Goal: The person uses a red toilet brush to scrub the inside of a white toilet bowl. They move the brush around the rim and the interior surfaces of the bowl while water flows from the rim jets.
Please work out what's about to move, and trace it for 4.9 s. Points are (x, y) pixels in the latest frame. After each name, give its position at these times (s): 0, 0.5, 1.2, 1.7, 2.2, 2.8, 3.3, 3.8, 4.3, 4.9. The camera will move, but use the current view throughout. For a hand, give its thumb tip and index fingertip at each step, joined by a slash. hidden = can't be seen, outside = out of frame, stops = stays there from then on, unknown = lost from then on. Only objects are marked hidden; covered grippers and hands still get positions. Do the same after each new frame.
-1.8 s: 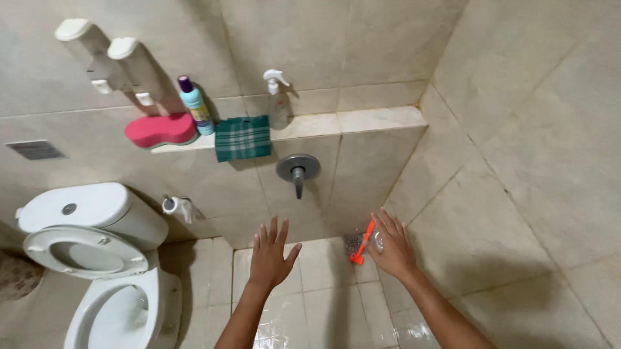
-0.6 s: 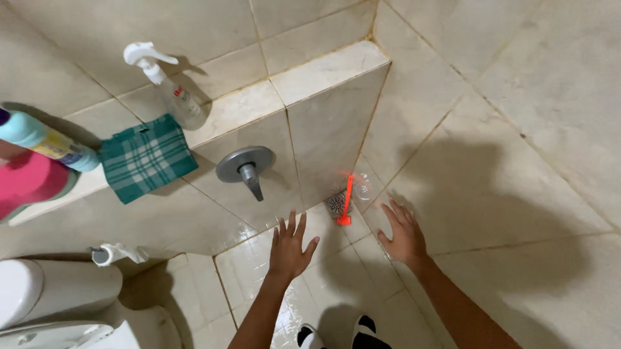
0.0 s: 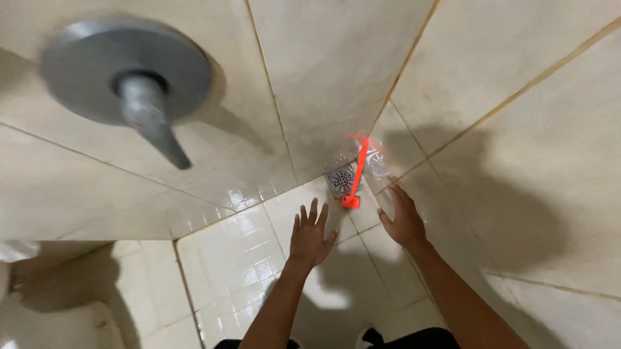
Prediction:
red toilet brush: (357, 176) (357, 176) (360, 193) (341, 214) (314, 264) outside outside hidden hidden hidden
left hand: (336, 231)/(325, 202) (350, 215)/(340, 191) (346, 229)/(337, 205) (335, 229)/(330, 204) (302, 272)/(299, 260) outside outside unknown
right hand: (379, 211)/(391, 185) (358, 181)/(369, 167) (357, 187)/(361, 179) (341, 214)/(337, 207) (319, 272)/(315, 271) outside/(243, 347) outside outside unknown

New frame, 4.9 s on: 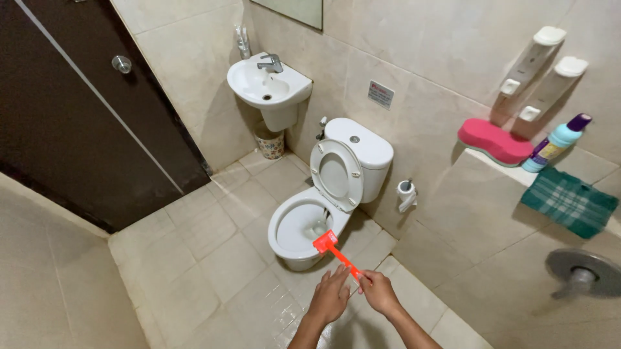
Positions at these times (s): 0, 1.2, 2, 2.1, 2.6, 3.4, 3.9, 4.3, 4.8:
red toilet brush: (343, 259) (311, 209) (297, 201) (294, 207) (290, 230) (316, 244) (317, 243) (320, 236) (324, 217)
left hand: (347, 289)/(348, 268) (313, 228)/(314, 216) (293, 220)/(298, 211) (284, 223)/(293, 213) (284, 244)/(291, 233) (312, 257)/(317, 250) (307, 256)/(315, 250) (305, 251)/(314, 245) (304, 232)/(313, 225)
right hand: (361, 276)/(356, 280) (320, 221)/(319, 224) (300, 214)/(298, 220) (296, 219)/(294, 225) (291, 245)/(287, 249) (317, 259)/(316, 258) (314, 258)/(316, 257) (314, 253)/(313, 256) (315, 236)/(314, 236)

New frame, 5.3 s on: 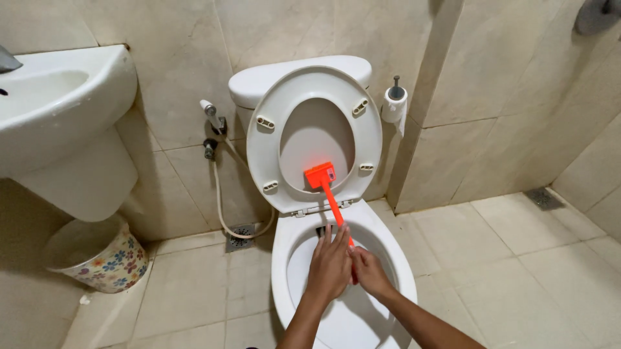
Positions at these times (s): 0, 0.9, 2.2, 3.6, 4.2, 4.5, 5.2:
red toilet brush: (334, 207) (331, 194) (330, 174) (322, 202) (344, 168) (338, 186) (324, 173)
left hand: (348, 253)/(345, 229) (341, 241)/(341, 222) (339, 219)/(340, 200) (339, 248)/(336, 228) (355, 217)/(355, 199) (351, 236)/(349, 216) (337, 225)/(335, 204)
right hand: (351, 248)/(345, 262) (341, 241)/(335, 253) (339, 221)/(330, 233) (338, 247)/(328, 251) (356, 219)/(345, 227) (348, 235)/(337, 235) (332, 223)/(324, 222)

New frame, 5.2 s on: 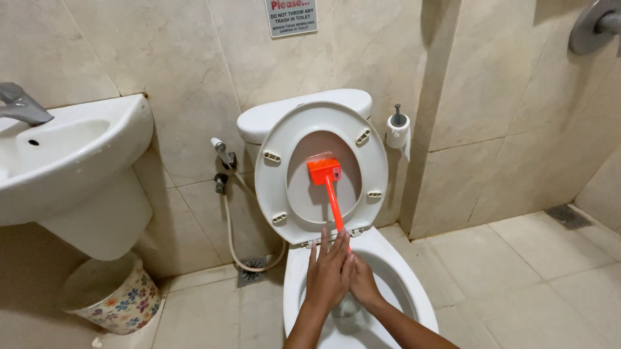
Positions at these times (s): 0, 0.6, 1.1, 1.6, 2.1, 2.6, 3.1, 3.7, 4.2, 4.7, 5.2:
red toilet brush: (334, 203) (328, 199) (327, 183) (321, 183) (323, 205) (320, 226) (323, 200) (323, 230) (327, 234) (340, 241) (339, 227)
left hand: (351, 257)/(347, 235) (348, 255)/(342, 232) (349, 236)/(342, 213) (340, 235)/(335, 214) (342, 254)/(335, 233) (343, 278)/(337, 256) (346, 250)/(340, 229) (347, 281)/(342, 261) (348, 283)/(345, 262) (360, 287)/(357, 270) (356, 264)/(353, 246)
right hand: (345, 254)/(337, 254) (342, 253)/(334, 252) (341, 236)/(334, 233) (333, 239)/(328, 242) (335, 260)/(329, 260) (335, 279)/(331, 271) (343, 248)/(335, 249) (343, 279)/(334, 285) (343, 281)/(335, 292) (352, 289)/(343, 295) (345, 276)/(337, 283)

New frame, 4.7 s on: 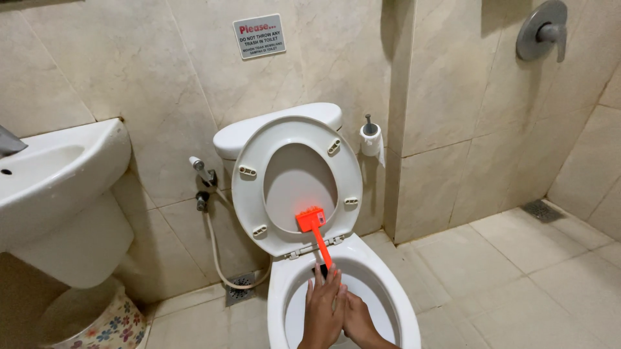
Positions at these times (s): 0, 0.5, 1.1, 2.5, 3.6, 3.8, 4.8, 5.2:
red toilet brush: (322, 247) (320, 233) (320, 236) (307, 185) (310, 241) (319, 243) (371, 214) (365, 191)
left hand: (342, 288)/(339, 273) (336, 266)/(333, 250) (338, 273)/(334, 256) (327, 226)/(322, 207) (332, 278)/(325, 257) (340, 278)/(335, 257) (400, 260)/(390, 236) (393, 234)/(385, 212)
right hand: (337, 293)/(329, 300) (329, 281)/(322, 289) (334, 282)/(329, 295) (323, 236)/(317, 247) (335, 280)/(336, 294) (346, 281)/(347, 296) (396, 262)/(380, 264) (388, 236)/(373, 246)

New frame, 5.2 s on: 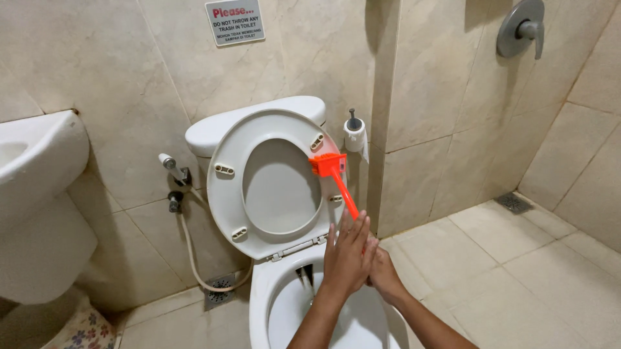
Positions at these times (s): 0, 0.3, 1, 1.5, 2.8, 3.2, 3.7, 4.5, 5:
red toilet brush: (345, 195) (348, 191) (342, 183) (364, 225) (358, 202) (355, 196) (347, 179) (317, 171) (289, 169)
left hand: (374, 241)/(366, 218) (377, 240)/(369, 216) (374, 229)/(365, 204) (401, 265)/(390, 240) (392, 251)/(382, 224) (389, 242)/(378, 217) (389, 233)/(375, 204) (353, 219)/(338, 193) (321, 218)/(308, 190)
right hand: (368, 241)/(353, 251) (374, 237)/(356, 236) (371, 226)/(358, 240) (398, 262)/(387, 271) (388, 244)/(384, 259) (384, 236)/(375, 248) (380, 228)/(368, 219) (343, 216)/(331, 221) (316, 211)/(311, 222)

